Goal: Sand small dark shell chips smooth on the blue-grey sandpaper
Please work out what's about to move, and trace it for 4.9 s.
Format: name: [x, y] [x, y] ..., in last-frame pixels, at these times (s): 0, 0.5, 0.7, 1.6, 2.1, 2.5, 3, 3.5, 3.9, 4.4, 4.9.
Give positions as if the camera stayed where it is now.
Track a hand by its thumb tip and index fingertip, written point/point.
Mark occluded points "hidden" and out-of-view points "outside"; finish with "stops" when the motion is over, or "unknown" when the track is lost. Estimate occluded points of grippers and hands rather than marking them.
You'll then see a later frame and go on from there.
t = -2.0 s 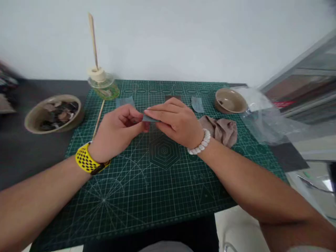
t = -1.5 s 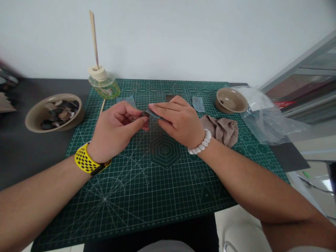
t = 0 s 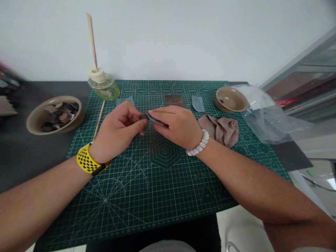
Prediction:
blue-grey sandpaper square: [156, 120] [151, 124] [152, 123] [152, 119] [152, 120] [152, 119] [155, 121] [156, 118] [155, 120] [154, 120] [162, 115]

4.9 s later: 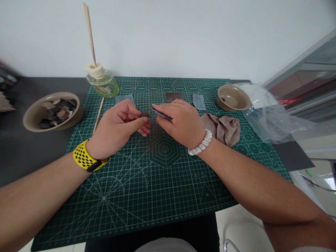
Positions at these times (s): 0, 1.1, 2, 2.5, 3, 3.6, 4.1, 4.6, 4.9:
small dark shell chip: [145, 115] [144, 114] [145, 113] [137, 109] [143, 114] [149, 122] [152, 123] [151, 127] [154, 125]
blue-grey sandpaper square: [162, 113] [159, 118] [160, 115] [152, 125] [150, 129] [147, 130] stops
left hand: [152, 122]/[138, 119] [152, 123]/[138, 118] [148, 120]/[138, 117] [145, 119]/[139, 106] [149, 121]/[143, 116] [149, 129]/[147, 124] [151, 133]/[150, 119] stops
right hand: [157, 115]/[147, 108] [153, 119]/[145, 114] [154, 117]/[147, 117] [149, 125]/[146, 111] [149, 122]/[149, 115] [149, 126]/[148, 122] [149, 128]/[149, 123] [151, 129]/[148, 129] [155, 126]/[153, 128]

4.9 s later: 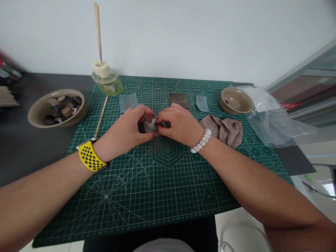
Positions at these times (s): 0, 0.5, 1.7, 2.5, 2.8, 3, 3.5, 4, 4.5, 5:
right hand: [157, 126]/[155, 128] [158, 129]/[151, 116] [157, 128]/[158, 130] [157, 129]/[159, 132] [157, 127]/[159, 129] [156, 127]/[158, 130] [158, 128]/[161, 130] [157, 130]/[159, 132] [155, 129]/[157, 132] [156, 126]/[156, 129]

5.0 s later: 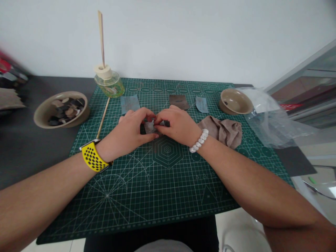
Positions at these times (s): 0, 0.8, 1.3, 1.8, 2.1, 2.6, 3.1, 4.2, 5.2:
blue-grey sandpaper square: [150, 127] [149, 127] [150, 127] [150, 127] [149, 127] [151, 127] [150, 127] [149, 121] [152, 114]
left hand: [156, 136]/[153, 123] [157, 135]/[154, 116] [157, 135]/[154, 117] [156, 135]/[154, 117] [157, 135]/[154, 118] [157, 136]/[154, 121] [156, 135]/[153, 122] [146, 126]/[147, 126] [145, 123]/[152, 125]
right hand: [157, 127]/[157, 129] [155, 127]/[157, 130] [157, 126]/[158, 128] [157, 129]/[160, 130] [157, 127]/[157, 129] [158, 127]/[160, 129] [158, 127]/[158, 128] [168, 101]/[170, 101] [155, 127]/[148, 127]

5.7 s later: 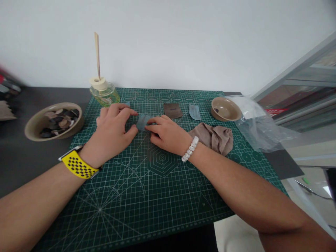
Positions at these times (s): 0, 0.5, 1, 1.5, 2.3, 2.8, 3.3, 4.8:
blue-grey sandpaper square: [144, 122] [144, 123] [144, 122] [143, 122] [147, 129] [147, 121] [147, 113] [147, 112]
blue-grey sandpaper square: [125, 106] [120, 107] [119, 108] [120, 106] [151, 117] [179, 94] [178, 94] [149, 152]
left hand: [135, 124]/[139, 117] [134, 125]/[136, 119] [127, 122]/[131, 123] [119, 117]/[127, 113] [139, 123]/[142, 128] [152, 142]/[154, 140] [150, 135]/[152, 126] [139, 152]/[147, 150]
right hand: [150, 134]/[143, 131] [153, 127]/[146, 123] [149, 130]/[143, 128] [151, 128]/[145, 126] [145, 115]/[161, 128] [178, 94]/[175, 106] [177, 91]/[177, 106] [157, 132]/[153, 128]

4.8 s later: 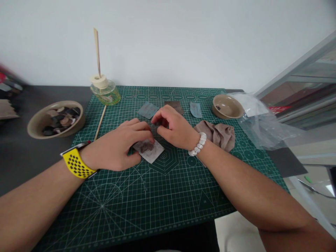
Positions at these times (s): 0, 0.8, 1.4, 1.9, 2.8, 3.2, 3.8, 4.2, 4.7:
blue-grey sandpaper square: [150, 150] [149, 148] [158, 121] [147, 125] [146, 122] [148, 120] [147, 120] [145, 123] [149, 120]
left hand: [140, 149]/[148, 148] [143, 123]/[144, 118] [143, 125]/[141, 127] [143, 126]/[139, 128] [142, 124]/[140, 125] [143, 123]/[140, 122] [143, 123]/[141, 124] [142, 125]/[140, 126] [145, 124]/[141, 124]
right hand: [158, 129]/[154, 126] [146, 153]/[148, 137] [151, 124]/[153, 123] [151, 126]/[133, 123] [153, 125]/[134, 119] [156, 123]/[137, 115] [155, 123]/[136, 116] [154, 124]/[136, 117] [157, 121]/[139, 115]

